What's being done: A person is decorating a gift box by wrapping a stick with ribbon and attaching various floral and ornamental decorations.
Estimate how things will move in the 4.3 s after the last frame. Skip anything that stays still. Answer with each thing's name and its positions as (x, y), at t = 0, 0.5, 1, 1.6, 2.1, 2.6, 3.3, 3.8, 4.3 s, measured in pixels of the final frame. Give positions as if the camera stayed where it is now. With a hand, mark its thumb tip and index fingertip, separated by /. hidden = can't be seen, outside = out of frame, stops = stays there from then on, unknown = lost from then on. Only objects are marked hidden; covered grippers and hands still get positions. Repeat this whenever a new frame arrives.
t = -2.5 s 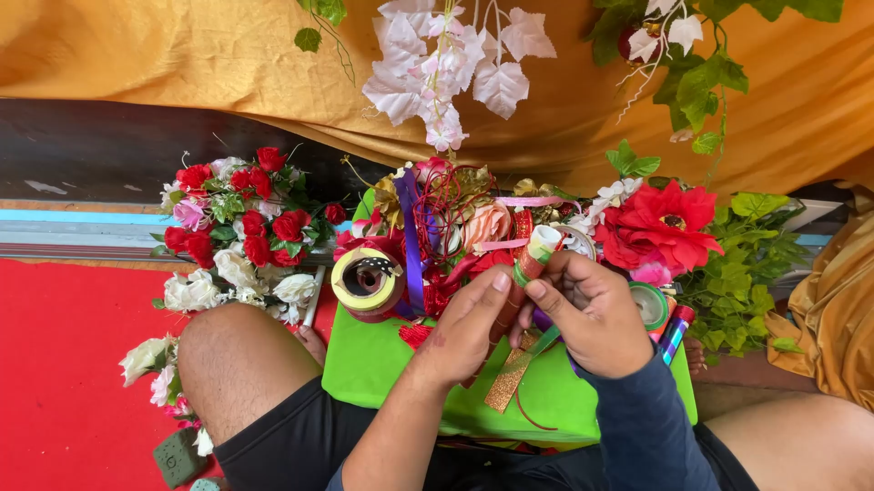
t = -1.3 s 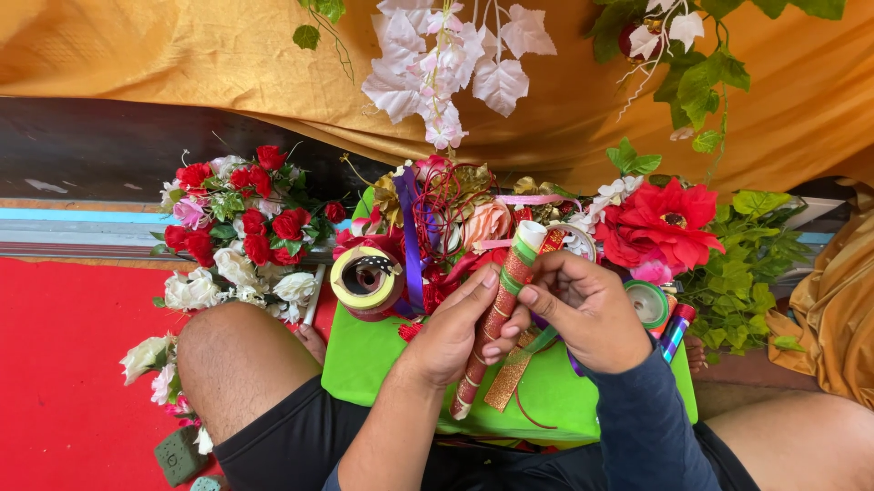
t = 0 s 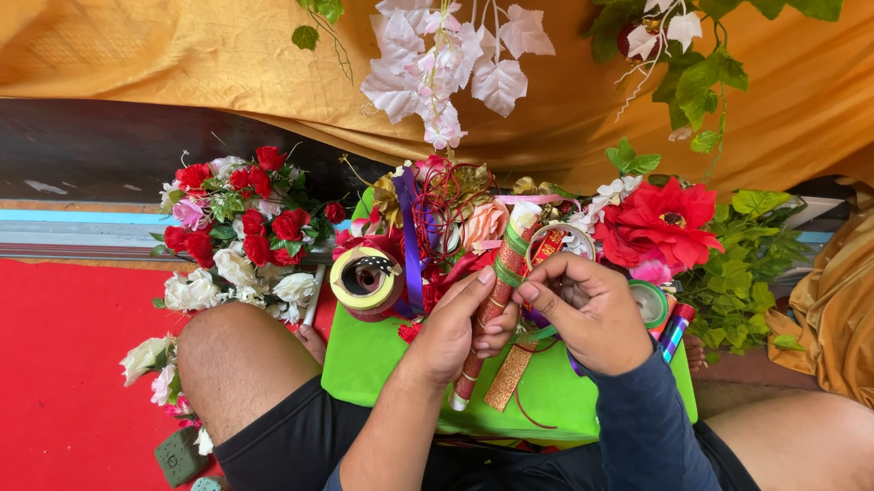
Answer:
red glitter-wrapped stick: (493, 306) (494, 312) (491, 311) (496, 318) (489, 311) (458, 284) (508, 292) (525, 281) (525, 287)
green ribbon: (519, 286) (519, 286) (520, 289) (522, 293) (527, 285) (510, 289) (532, 286) (583, 336) (582, 331)
left hand: (490, 272)/(523, 296) (492, 278)/(527, 279) (488, 278)/(525, 269) (495, 282)/(539, 283) (479, 290)/(524, 278) (471, 262)/(492, 273) (531, 305)/(527, 305) (510, 288)/(529, 306) (508, 289)/(534, 307)
right hand: (523, 283)/(524, 287) (520, 284)/(523, 289) (526, 287)/(528, 296) (523, 292)/(528, 296) (535, 285)/(541, 289) (542, 316)/(548, 314) (535, 291)/(542, 281) (601, 276)/(591, 275) (578, 275)/(595, 258)

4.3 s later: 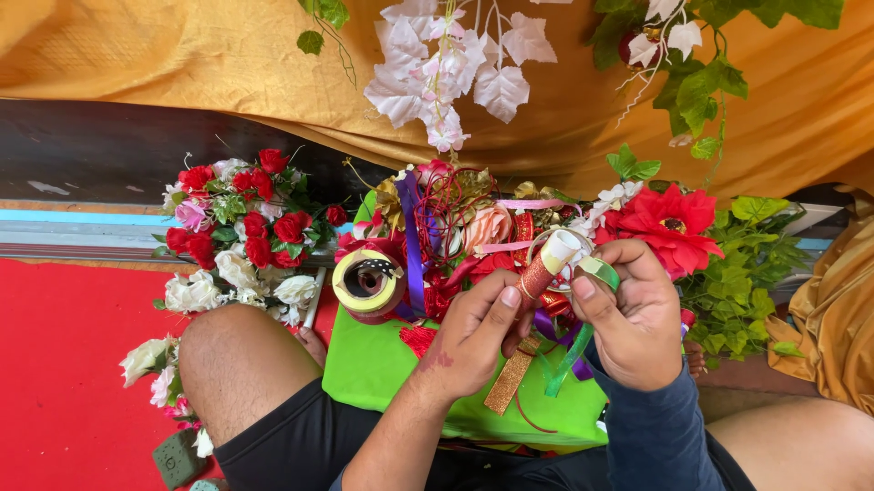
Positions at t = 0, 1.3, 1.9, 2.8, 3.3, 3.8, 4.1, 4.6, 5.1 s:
red glitter-wrapped stick: (527, 291) (528, 308) (498, 336) (494, 338) (499, 319) (497, 323) stops
green ribbon: (583, 334) (575, 332) (585, 343) (574, 345) (565, 346) (554, 346) stops
left hand: (510, 292)/(535, 310) (530, 304)/(539, 309) (507, 297)/(531, 286) (506, 291)/(533, 282) (498, 288)/(533, 282) (502, 292)/(532, 281) stops
right hand: (580, 279)/(596, 263) (559, 300)/(567, 264) (583, 286)/(583, 254) (564, 291)/(559, 289) (551, 292)/(549, 290) (539, 294)/(540, 298) (537, 298)/(538, 300) (542, 294)/(542, 296) (543, 292)/(543, 296)

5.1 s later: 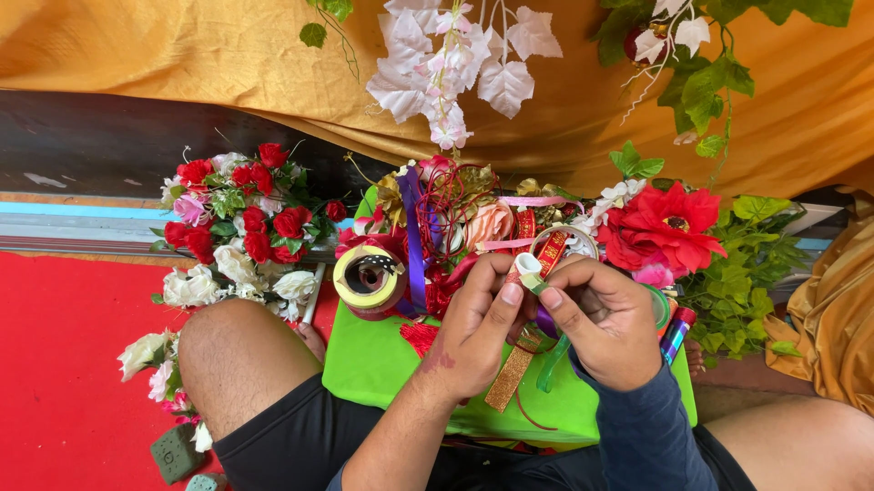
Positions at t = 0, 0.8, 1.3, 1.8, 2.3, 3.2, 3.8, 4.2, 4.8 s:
red glitter-wrapped stick: (501, 323) (504, 323) (501, 327) (498, 332) (493, 334) (491, 337) (490, 340) (490, 339) (485, 348)
green ribbon: (559, 344) (558, 348) (541, 327) (539, 327) (534, 327) (527, 302) stops
left hand: (511, 288)/(535, 282) (518, 281)/(537, 288) (512, 285)/(534, 295) (510, 279)/(538, 291) (510, 288)/(528, 296) (501, 285)/(532, 292) (501, 286)/(533, 294) (505, 284)/(534, 292) (496, 278)/(520, 274)
right hand: (545, 289)/(546, 293) (546, 290)/(546, 292) (533, 294)/(538, 299) (529, 293)/(535, 303) (529, 292)/(535, 302) (525, 294)/(531, 304) (521, 298)/(529, 307) (524, 297)/(528, 307) (532, 294)/(533, 298)

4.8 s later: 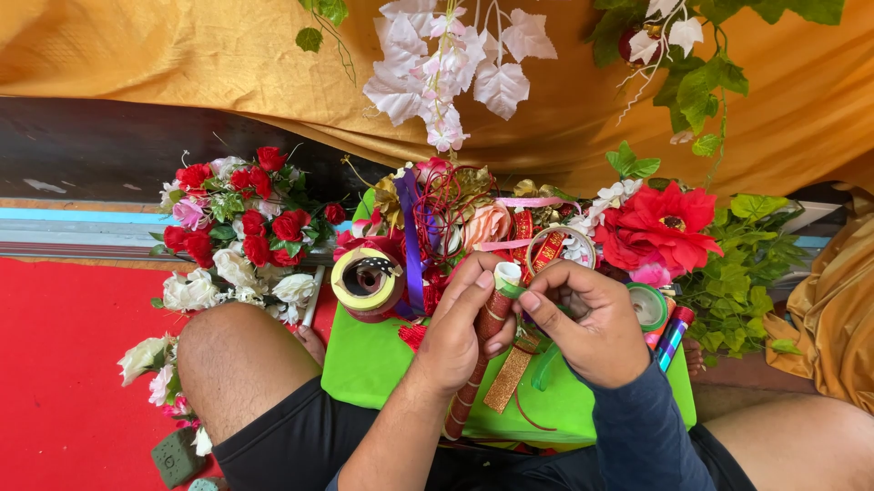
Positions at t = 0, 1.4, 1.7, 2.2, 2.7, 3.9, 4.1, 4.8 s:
red glitter-wrapped stick: (481, 349) (491, 346) (501, 320) (494, 313) (498, 337) (494, 321) (496, 325) (502, 331)
green ribbon: (522, 306) (528, 320) (542, 334) (539, 297) (533, 294) stops
left hand: (491, 279)/(515, 275) (493, 266)/(542, 265) (501, 278)/(525, 283) (491, 270)/(520, 289) (498, 274)/(539, 316) (499, 273)/(529, 304) (501, 276)/(530, 308) (505, 280)/(536, 322)
right hand: (527, 294)/(528, 298) (519, 297)/(512, 308) (537, 270)/(533, 269) (537, 278)/(535, 287) (528, 292)/(528, 283) (538, 287)/(539, 294) (534, 289)/(534, 295) (531, 295)/(526, 295)

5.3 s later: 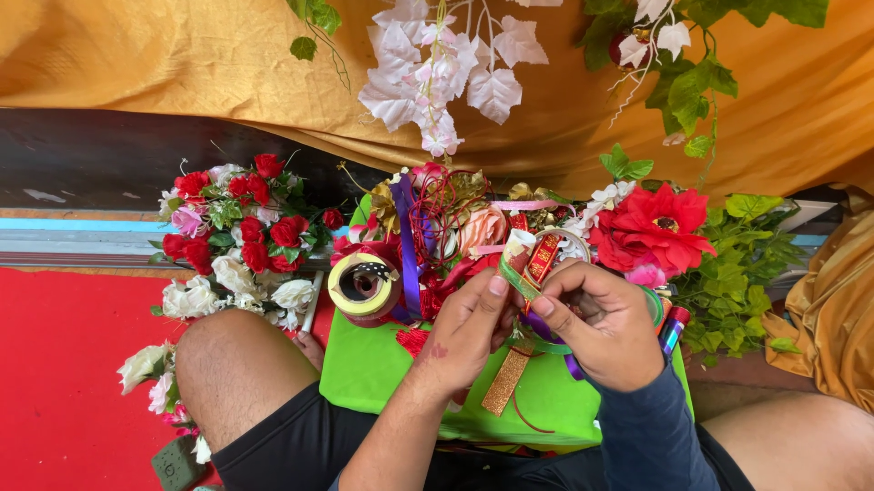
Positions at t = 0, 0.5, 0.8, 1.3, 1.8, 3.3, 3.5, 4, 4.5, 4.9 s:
red glitter-wrapped stick: (489, 318) (486, 325) (491, 331) (494, 338) (494, 339) (502, 336) (517, 295) (494, 309) (502, 329) (519, 292)
green ribbon: (530, 295) (527, 292) (522, 291) (519, 296) (518, 294) (525, 298) (532, 279) (517, 279) (524, 302) (537, 273)
left hand: (499, 280)/(523, 307) (495, 278)/(519, 294) (495, 282)/(517, 296) (497, 286)/(528, 309) (498, 283)/(534, 308) (507, 288)/(548, 302) (515, 290)/(534, 298) (493, 277)/(524, 299) (502, 301)/(526, 334) (515, 291)/(532, 298)
right hand: (538, 299)/(543, 303) (536, 298)/(541, 301) (533, 295)/(540, 301) (522, 297)/(527, 292) (529, 303)/(520, 300) (530, 301)/(517, 291) (538, 285)/(530, 278) (534, 288)/(531, 290) (526, 301)/(522, 292) (546, 282)/(541, 276)

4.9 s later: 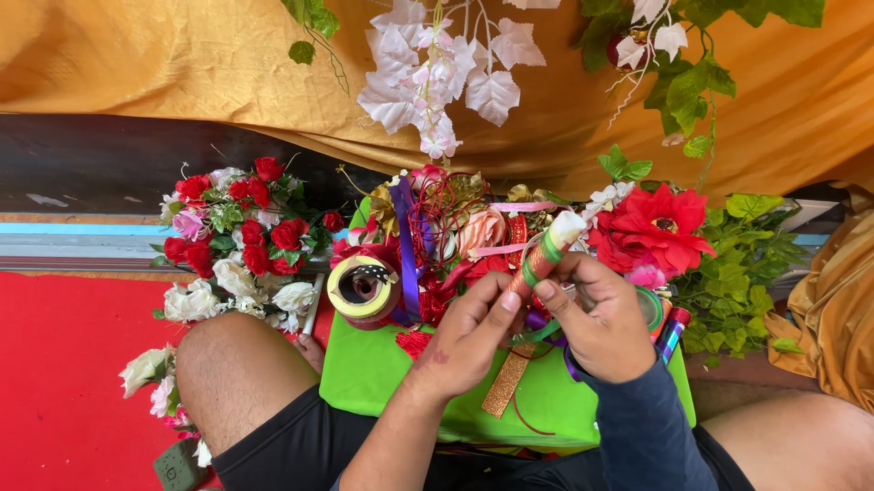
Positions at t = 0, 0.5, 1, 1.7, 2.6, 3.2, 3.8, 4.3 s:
red glitter-wrapped stick: (516, 295) (499, 300) (504, 308) (521, 279) (507, 284) (508, 290) (521, 308) (518, 275)
left hand: (512, 293)/(530, 300) (497, 287)/(524, 309) (495, 293)/(523, 321) (518, 289)/(535, 296) (498, 286)/(519, 295) (494, 289)/(515, 297) (509, 307)/(528, 334) (501, 284)/(527, 296)
right hand: (543, 284)/(539, 279) (534, 286)/(530, 291) (532, 291)/(531, 296) (540, 271)/(540, 273) (533, 288)/(536, 291) (541, 297)/(546, 304) (539, 312)/(526, 299) (538, 283)/(537, 290)

